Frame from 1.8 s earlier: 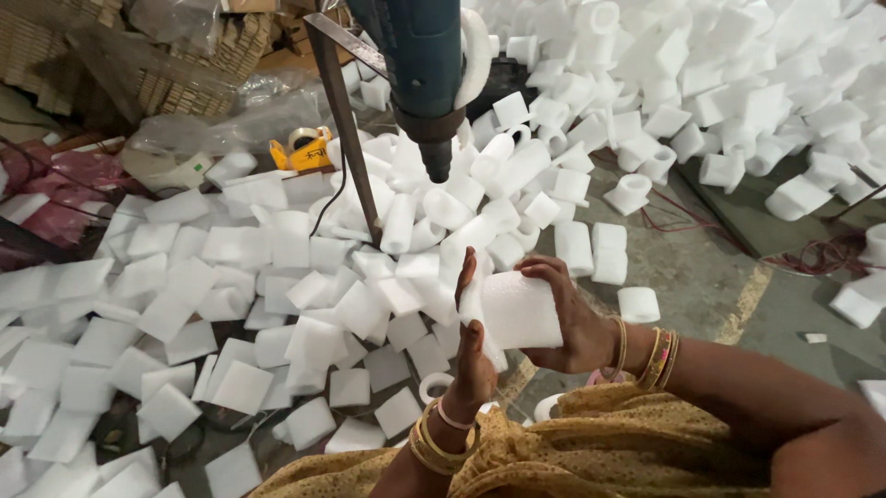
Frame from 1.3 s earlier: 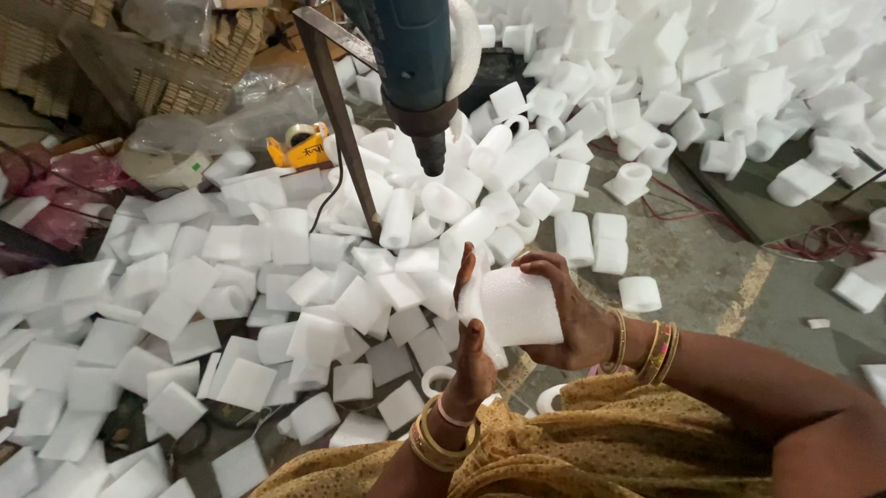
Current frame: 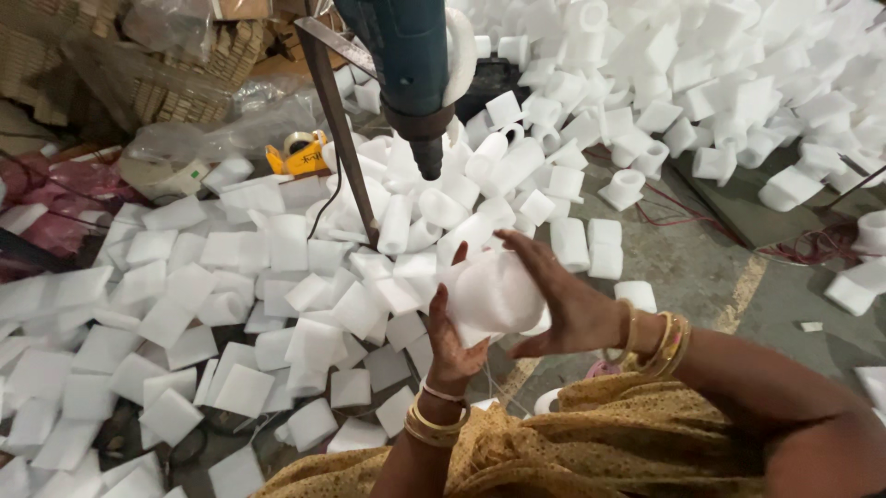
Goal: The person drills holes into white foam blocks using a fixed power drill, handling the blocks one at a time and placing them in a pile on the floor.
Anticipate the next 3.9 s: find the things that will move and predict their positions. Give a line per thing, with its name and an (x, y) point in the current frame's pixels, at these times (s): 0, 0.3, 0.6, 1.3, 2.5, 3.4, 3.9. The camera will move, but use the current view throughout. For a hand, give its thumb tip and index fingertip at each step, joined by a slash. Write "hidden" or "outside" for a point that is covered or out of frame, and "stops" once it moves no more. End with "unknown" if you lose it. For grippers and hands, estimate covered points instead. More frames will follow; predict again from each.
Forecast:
white foam tube with square base: (494, 293) (478, 293) (484, 295) (512, 300) (491, 298) (493, 302) (486, 308)
left hand: (440, 288)/(467, 246) (425, 284)/(471, 252) (434, 281)/(478, 254) (483, 311)/(466, 252) (477, 337)/(474, 260) (506, 350)/(474, 269) (412, 276)/(460, 252)
right hand: (514, 348)/(507, 232) (557, 251)/(541, 201) (512, 317)/(500, 242) (516, 285)/(511, 261) (516, 341)/(507, 248) (514, 345)/(499, 247) (522, 345)/(488, 273)

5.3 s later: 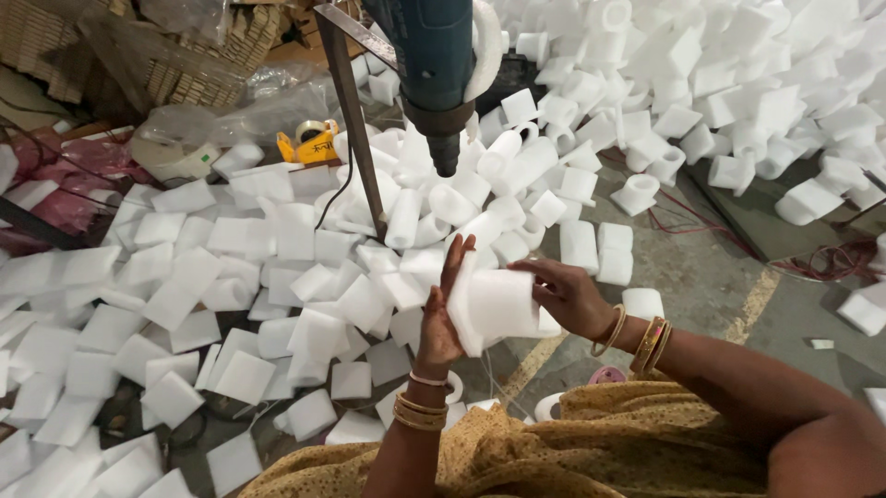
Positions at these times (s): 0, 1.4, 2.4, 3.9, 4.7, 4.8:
white foam tube: (550, 408) (550, 408) (531, 407) (395, 479) (462, 361) (491, 352)
left hand: (431, 288)/(459, 238) (403, 335)/(406, 338) (403, 343)/(401, 345) (458, 369)/(431, 275) (450, 325)/(389, 254) (489, 341)/(428, 265)
right hand: (527, 290)/(509, 263) (724, 91)/(719, 85) (555, 429)/(530, 395) (486, 272)/(415, 250) (452, 311)/(446, 231) (462, 278)/(459, 207)

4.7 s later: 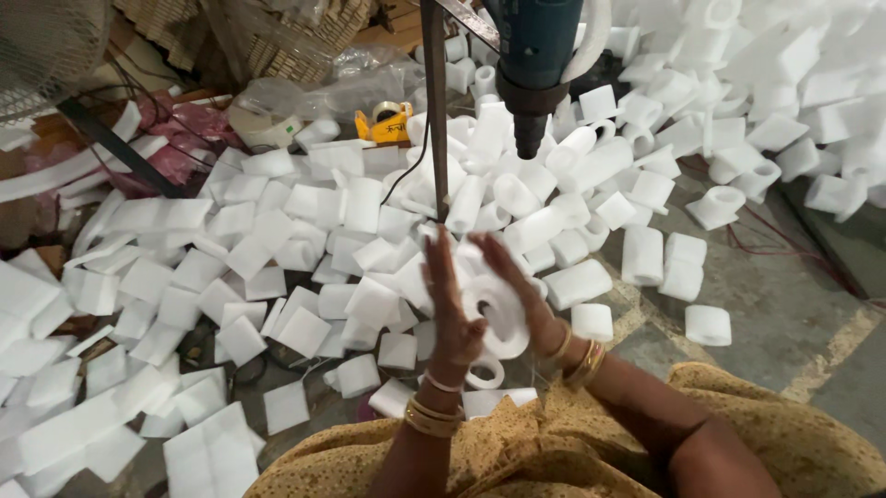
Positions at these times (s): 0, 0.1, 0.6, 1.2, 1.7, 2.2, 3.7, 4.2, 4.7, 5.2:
white foam tube: (491, 315) (515, 306) (475, 290) (486, 301) (489, 305) (491, 284) (499, 271) (490, 275) (491, 271) (473, 285)
left hand: (489, 314)/(439, 239) (526, 335)/(475, 254) (467, 321)/(419, 241) (486, 325)/(463, 275) (489, 323)/(463, 276) (472, 319)/(451, 231) (506, 301)/(478, 258) (492, 320)/(469, 239) (433, 273)/(404, 231) (343, 286)/(340, 285)
right hand: (493, 300)/(496, 224) (507, 270)/(512, 202) (493, 313)/(485, 241) (486, 340)/(502, 270) (487, 338)/(508, 272) (487, 338)/(498, 236) (497, 299)/(505, 246) (493, 327)/(505, 227) (510, 290)/(495, 238) (515, 265)/(475, 275)

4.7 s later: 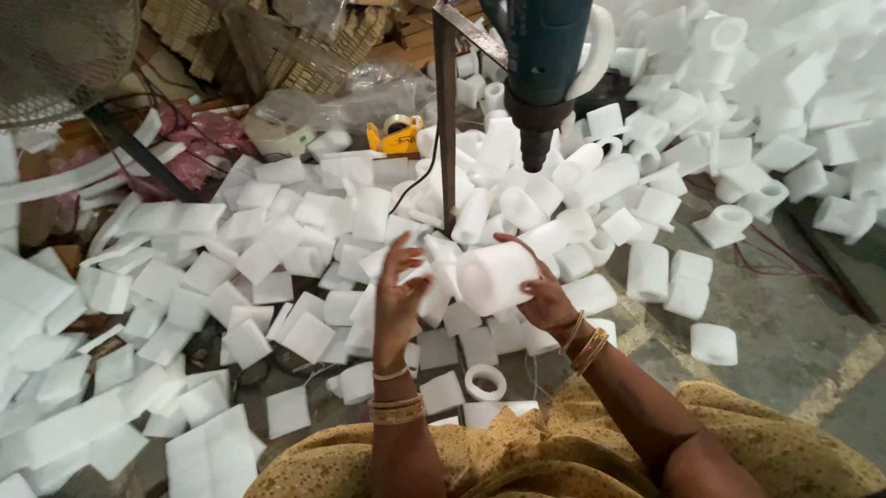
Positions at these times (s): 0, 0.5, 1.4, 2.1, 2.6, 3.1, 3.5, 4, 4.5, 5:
white foam tube: (496, 277) (479, 291) (470, 316) (493, 261) (511, 267) (516, 267) (518, 259) (510, 207) (501, 188) (502, 198)
white foam square: hidden hidden (368, 312) (417, 255) (483, 291) (492, 294) (501, 286) (492, 233) (473, 210) (470, 218)
left hand: (439, 277)/(412, 236) (349, 290)/(346, 289) (361, 306)/(323, 327) (412, 263)/(426, 233) (462, 256)/(494, 241) (466, 266)/(507, 259) (462, 257)/(510, 251) (457, 217)/(501, 203) (444, 203)/(484, 186) (442, 207)/(481, 193)
right hand: (514, 297)/(500, 245) (520, 273)/(480, 282) (479, 315)/(475, 303) (493, 289)/(513, 220) (501, 308)/(519, 221) (516, 290)/(529, 229) (513, 281)/(531, 226) (509, 224)/(520, 170) (503, 201)/(515, 152) (504, 213)/(519, 162)

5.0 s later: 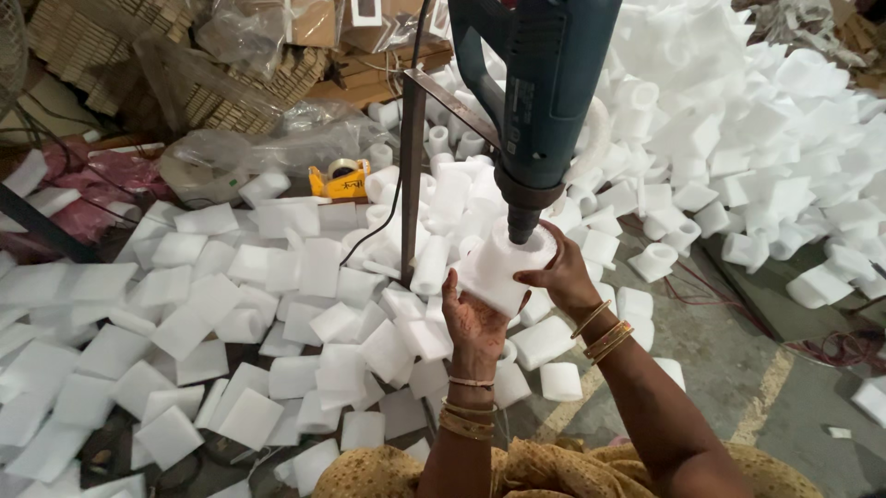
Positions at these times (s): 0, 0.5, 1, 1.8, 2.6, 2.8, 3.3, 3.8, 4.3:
white foam tube: (511, 260) (557, 304) (618, 344) (612, 365) (551, 340) (560, 342) (584, 362) (582, 375) (565, 354)
white foam square: (489, 288) (529, 315) (578, 345) (578, 372) (550, 374) (549, 377) (556, 372) (551, 375) (530, 355)
left hand: (448, 271)/(485, 253) (508, 317)/(525, 291) (586, 366)/(563, 318) (569, 341)/(561, 301) (552, 323)/(558, 294) (559, 328)/(566, 302) (557, 336)/(555, 303) (557, 351)/(546, 309) (508, 325)/(504, 285)
right hand: (516, 277)/(525, 221) (571, 340)/(560, 265) (640, 362)/(623, 294) (636, 335)/(605, 336) (663, 317)/(618, 294) (643, 315)/(609, 287) (608, 350)/(575, 304) (612, 364)/(575, 319) (586, 389)/(573, 310)

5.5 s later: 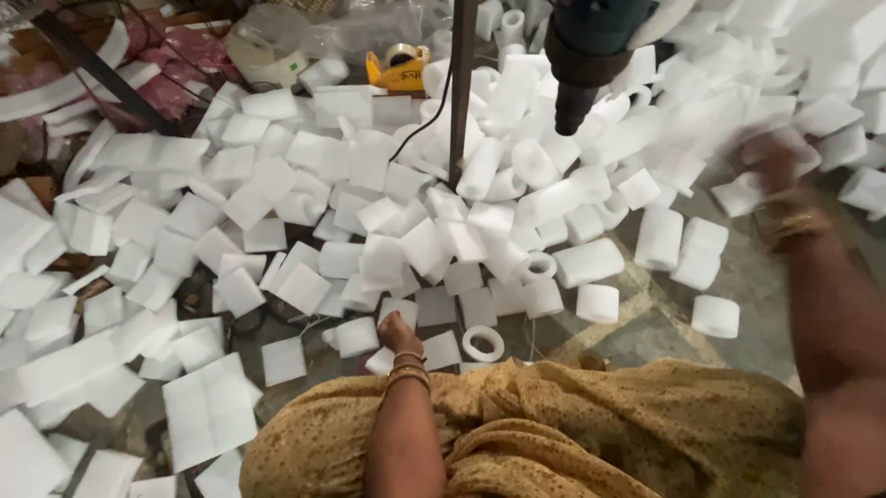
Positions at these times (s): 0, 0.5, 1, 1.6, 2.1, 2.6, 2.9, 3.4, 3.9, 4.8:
white foam tube: (537, 268) (537, 268) (537, 268) (537, 268) (537, 268) (537, 268) (537, 268) (537, 268) (540, 256) (504, 292)
left hand: (396, 303)/(392, 305) (423, 319)/(398, 321) (477, 348)/(456, 345) (423, 310)/(409, 312) (389, 263)/(344, 248) (399, 279)/(370, 254) (368, 295)/(330, 281) (330, 363)/(291, 361) (289, 444)/(258, 452) (350, 285)/(394, 259)
right hand: (648, 258)/(641, 244) (624, 191)/(640, 185) (523, 308)/(551, 279) (533, 323)/(554, 288) (528, 366)/(528, 318) (518, 361)/(519, 314) (521, 359)/(518, 310) (536, 319)/(543, 271) (517, 298)/(531, 248) (496, 363)/(483, 275)

